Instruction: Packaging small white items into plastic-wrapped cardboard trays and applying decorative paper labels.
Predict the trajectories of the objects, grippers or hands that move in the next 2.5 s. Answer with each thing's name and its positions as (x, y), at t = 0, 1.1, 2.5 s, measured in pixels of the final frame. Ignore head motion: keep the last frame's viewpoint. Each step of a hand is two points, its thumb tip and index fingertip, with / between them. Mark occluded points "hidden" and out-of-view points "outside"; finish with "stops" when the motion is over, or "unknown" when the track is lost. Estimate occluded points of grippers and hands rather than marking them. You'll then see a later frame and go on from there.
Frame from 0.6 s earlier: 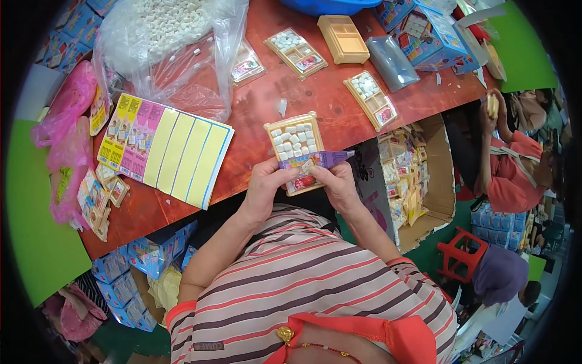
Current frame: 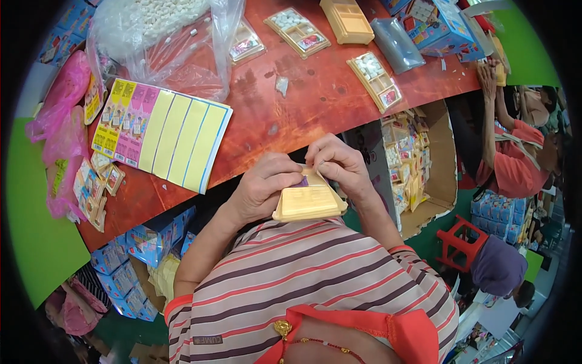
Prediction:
yellow wrapped tray of white candies: (308, 195) (296, 221) (274, 211)
purple decorative label strip: (302, 182) (302, 206) (279, 193)
left hand: (299, 199)/(301, 178) (296, 215)/(298, 197) (273, 204)/(267, 194)
right hand: (321, 166)/(317, 167) (300, 213)/(279, 165) (300, 206)/(279, 174)

